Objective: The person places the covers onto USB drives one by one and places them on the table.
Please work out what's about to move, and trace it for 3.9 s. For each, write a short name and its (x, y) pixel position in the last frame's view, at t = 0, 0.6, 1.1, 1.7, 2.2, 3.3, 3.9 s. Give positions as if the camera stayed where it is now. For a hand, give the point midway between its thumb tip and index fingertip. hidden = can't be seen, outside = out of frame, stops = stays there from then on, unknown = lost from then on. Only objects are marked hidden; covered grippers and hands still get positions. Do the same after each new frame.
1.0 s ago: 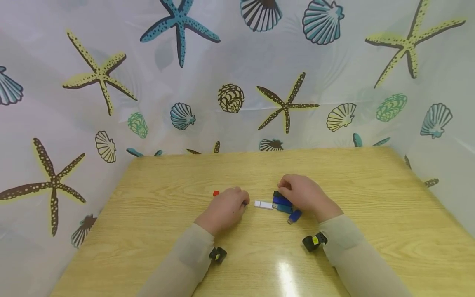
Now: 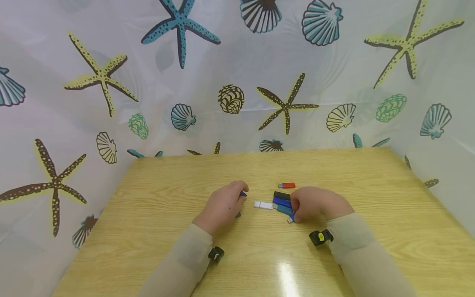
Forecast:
blue USB drive: (292, 218) (280, 206) (270, 196) (262, 198) stops
blue USB cap: (243, 194) (244, 194) (248, 196) (251, 197) (254, 198) stops
left hand: (248, 192) (249, 193) (252, 194) (253, 195) stops
right hand: (295, 213) (291, 206) (272, 194) (263, 195) stops

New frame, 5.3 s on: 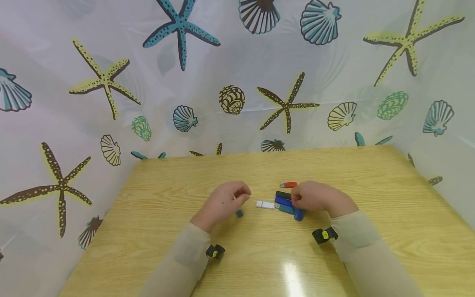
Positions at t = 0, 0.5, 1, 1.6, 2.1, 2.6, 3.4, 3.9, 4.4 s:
teal USB cap: (240, 214) (240, 214) (240, 214) hidden hidden (241, 207) (245, 200) (246, 199) (248, 197)
left hand: (251, 193) (250, 198) (247, 204) (244, 211) (239, 210) (242, 205) (249, 197) stops
right hand: (294, 202) (295, 201) (289, 198) (287, 200) (285, 202) (284, 204) stops

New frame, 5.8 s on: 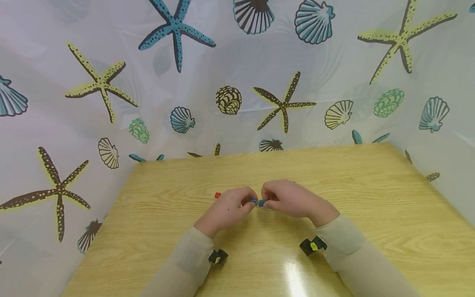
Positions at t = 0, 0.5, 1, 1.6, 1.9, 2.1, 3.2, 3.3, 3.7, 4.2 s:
teal USB drive: (262, 203) (262, 204) (261, 204) (262, 203) (269, 202) (273, 202) (284, 214) stops
teal USB cap: (254, 201) (255, 203) (257, 204) (258, 203) (263, 202) (267, 202) (275, 214) stops
left hand: (257, 201) (258, 203) (259, 205) (260, 204) (257, 200) (256, 200) (251, 197) (249, 195) (233, 186) (222, 187)
right hand: (264, 201) (263, 203) (262, 203) (263, 202) (270, 199) (274, 199) (278, 201) (276, 199) stops

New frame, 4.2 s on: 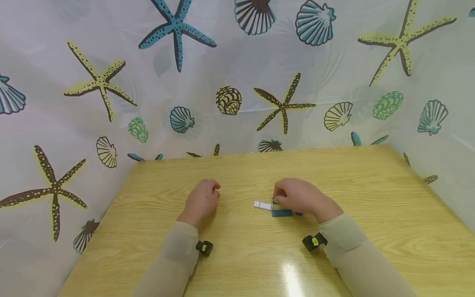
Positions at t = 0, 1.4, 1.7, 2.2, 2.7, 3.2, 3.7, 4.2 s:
red USB drive: hidden (286, 187) (285, 189) (289, 193) (291, 194) (289, 193) (268, 187) (254, 197)
red USB cap: hidden hidden hidden hidden hidden (219, 200) (232, 193) (242, 196)
left hand: (221, 187) (221, 201) (222, 200) (221, 200) (220, 200) (224, 198) (236, 192) (245, 194)
right hand: (275, 198) (286, 182) (286, 186) (291, 189) (291, 190) (292, 193) (269, 188) (256, 195)

